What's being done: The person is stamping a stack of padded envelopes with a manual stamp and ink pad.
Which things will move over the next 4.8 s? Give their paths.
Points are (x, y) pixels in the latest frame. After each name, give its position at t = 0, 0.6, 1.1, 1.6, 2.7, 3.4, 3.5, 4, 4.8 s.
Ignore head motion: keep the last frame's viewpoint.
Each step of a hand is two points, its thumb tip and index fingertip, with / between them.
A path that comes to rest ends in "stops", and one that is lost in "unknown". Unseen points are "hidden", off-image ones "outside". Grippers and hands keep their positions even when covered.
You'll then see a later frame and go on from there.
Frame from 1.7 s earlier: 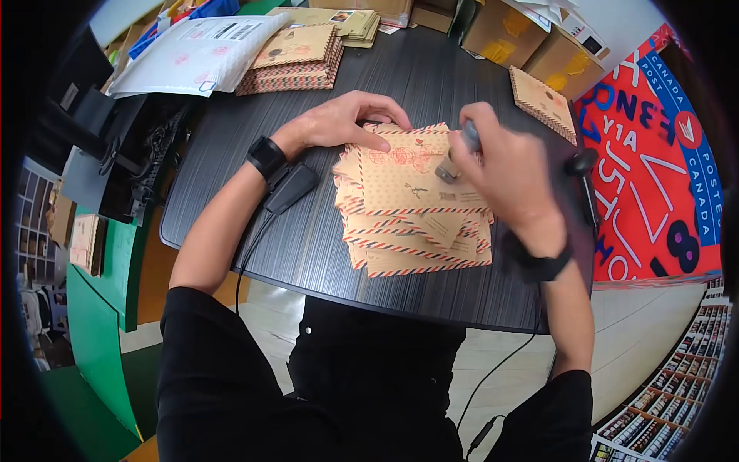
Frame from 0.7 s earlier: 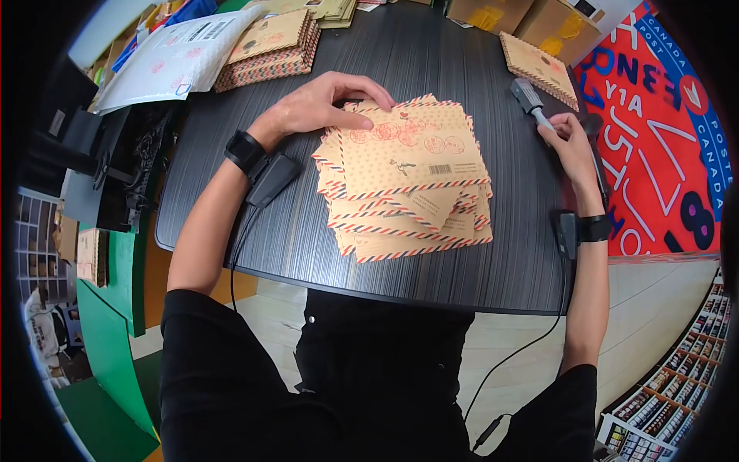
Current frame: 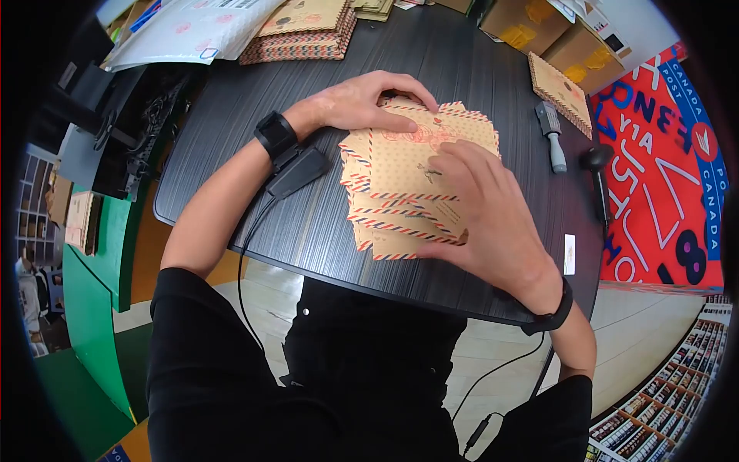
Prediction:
stack of striped kraft airmail envelopes: (416, 173) (423, 179) (428, 182) (439, 176) (440, 142) (431, 53) (428, 53) (433, 53) (442, 43)
single striped kraft airmail envelope: (398, 245) (398, 245) (398, 245) (398, 245) (398, 245) (398, 245) (398, 245) (436, 169) (411, 65)
left hand: (416, 127)/(433, 111) (415, 117)/(429, 111) (417, 123)/(443, 111) (420, 131)/(438, 127) (419, 141)/(445, 126) (391, 69)/(381, 65) (391, 67)/(382, 63) (380, 65)/(378, 62) (388, 65)/(398, 54)
right hand: (439, 236)/(447, 162) (465, 250)/(450, 172) (449, 247)/(415, 187) (457, 218)/(432, 173) (474, 170)/(455, 129) (491, 126)/(526, 101) (472, 164)/(512, 137) (469, 173)/(507, 135) (538, 85)/(488, 88)

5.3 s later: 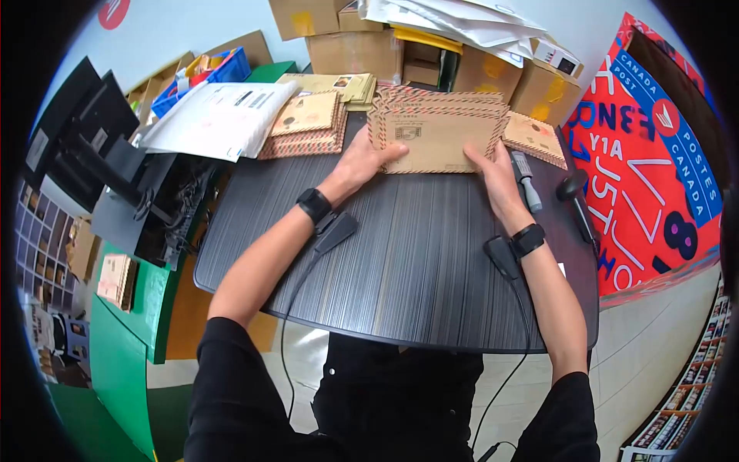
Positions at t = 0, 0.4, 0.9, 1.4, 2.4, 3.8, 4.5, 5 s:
stack of striped kraft airmail envelopes: (439, 128) (453, 134) (455, 121) (453, 122) (449, 130) (437, 131) (434, 134) (454, 135)
single striped kraft airmail envelope: (439, 142) (452, 144) (455, 128) (453, 130) (449, 134) (435, 138) (429, 139) (452, 140)
left hand: (407, 145)/(401, 122) (414, 138)/(401, 112) (415, 129)/(403, 105) (410, 130)/(395, 102) (413, 137)/(404, 112) (413, 146)/(404, 117) (411, 148)/(405, 121) (412, 150)/(405, 123)
right hand: (471, 146)/(481, 130) (479, 148)/(498, 129) (488, 139)/(506, 120) (485, 140)/(501, 122) (480, 147)/(496, 129) (445, 125)/(448, 79) (440, 120)/(432, 79) (506, 130)/(499, 119)

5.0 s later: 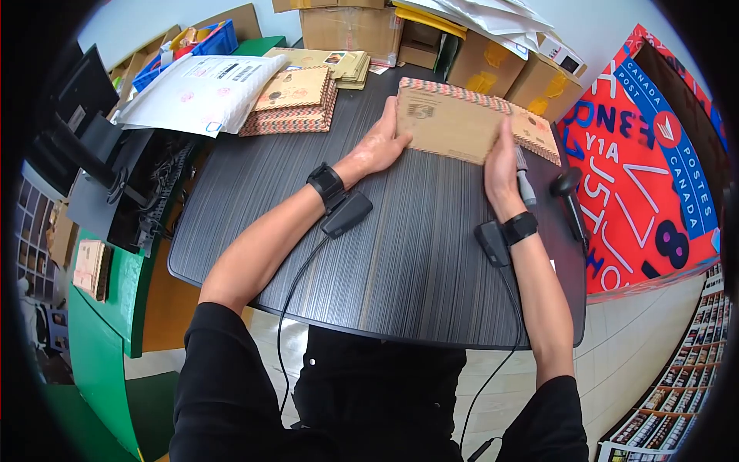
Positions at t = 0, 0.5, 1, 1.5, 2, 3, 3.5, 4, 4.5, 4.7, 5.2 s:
stack of striped kraft airmail envelopes: (453, 120) (447, 119) (451, 113) (444, 119) (440, 127) (435, 134) stops
single striped kraft airmail envelope: (451, 126) (446, 125) (449, 119) (444, 117) (440, 125) (435, 131) stops
left hand: (407, 133)/(402, 104) (405, 123)/(399, 101) (404, 120)/(395, 104) (411, 121)/(399, 103) (410, 131)/(390, 112) (396, 116)/(388, 116) (400, 119)/(392, 118) (399, 117)/(393, 116) (397, 120)/(391, 119) (398, 120)/(392, 120) (393, 112)/(386, 113)
right hand: (509, 120)/(500, 109) (484, 125)/(491, 108) (479, 132)/(494, 113) (476, 131)/(489, 120) (469, 138)/(488, 130) (475, 137)/(484, 131) (474, 138)/(484, 130) (474, 140)/(484, 132) (476, 139)/(486, 132) (476, 141)/(485, 133) (481, 138)/(490, 131)

